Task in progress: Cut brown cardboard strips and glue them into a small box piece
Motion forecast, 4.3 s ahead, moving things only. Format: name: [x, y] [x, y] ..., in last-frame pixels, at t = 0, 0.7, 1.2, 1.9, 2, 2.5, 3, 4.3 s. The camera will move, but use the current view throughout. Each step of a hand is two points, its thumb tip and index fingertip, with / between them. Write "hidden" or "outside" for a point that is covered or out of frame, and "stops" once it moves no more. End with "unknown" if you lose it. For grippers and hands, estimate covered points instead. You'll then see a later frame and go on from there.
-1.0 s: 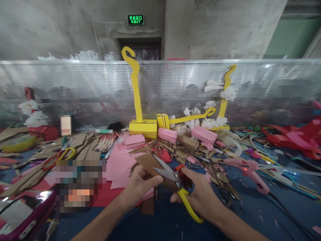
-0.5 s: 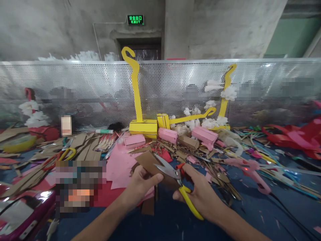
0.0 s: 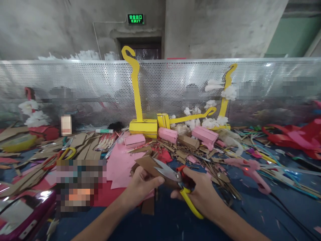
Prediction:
brown cardboard strip: [153, 169] [153, 167] [153, 172] [153, 174] [153, 173] [156, 172] [151, 164] [148, 164]
left hand: [164, 180]/[165, 172] [164, 177]/[164, 168] [169, 184]/[169, 175] [168, 185]/[168, 177] [168, 185]/[168, 177] [167, 183]/[167, 174] [157, 170]/[158, 163] [157, 170]/[159, 155]
right hand: [171, 194]/[185, 187] [173, 189]/[181, 181] [170, 196]/[184, 189] [169, 200]/[187, 191] [169, 199]/[187, 191] [170, 195]/[186, 192] [176, 185]/[183, 179] [172, 191]/[185, 185]

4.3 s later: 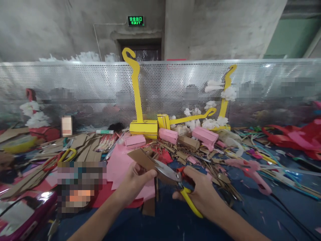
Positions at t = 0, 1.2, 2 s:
left hand: [157, 171]/[159, 156] [160, 173]/[163, 164] [162, 181]/[165, 169]

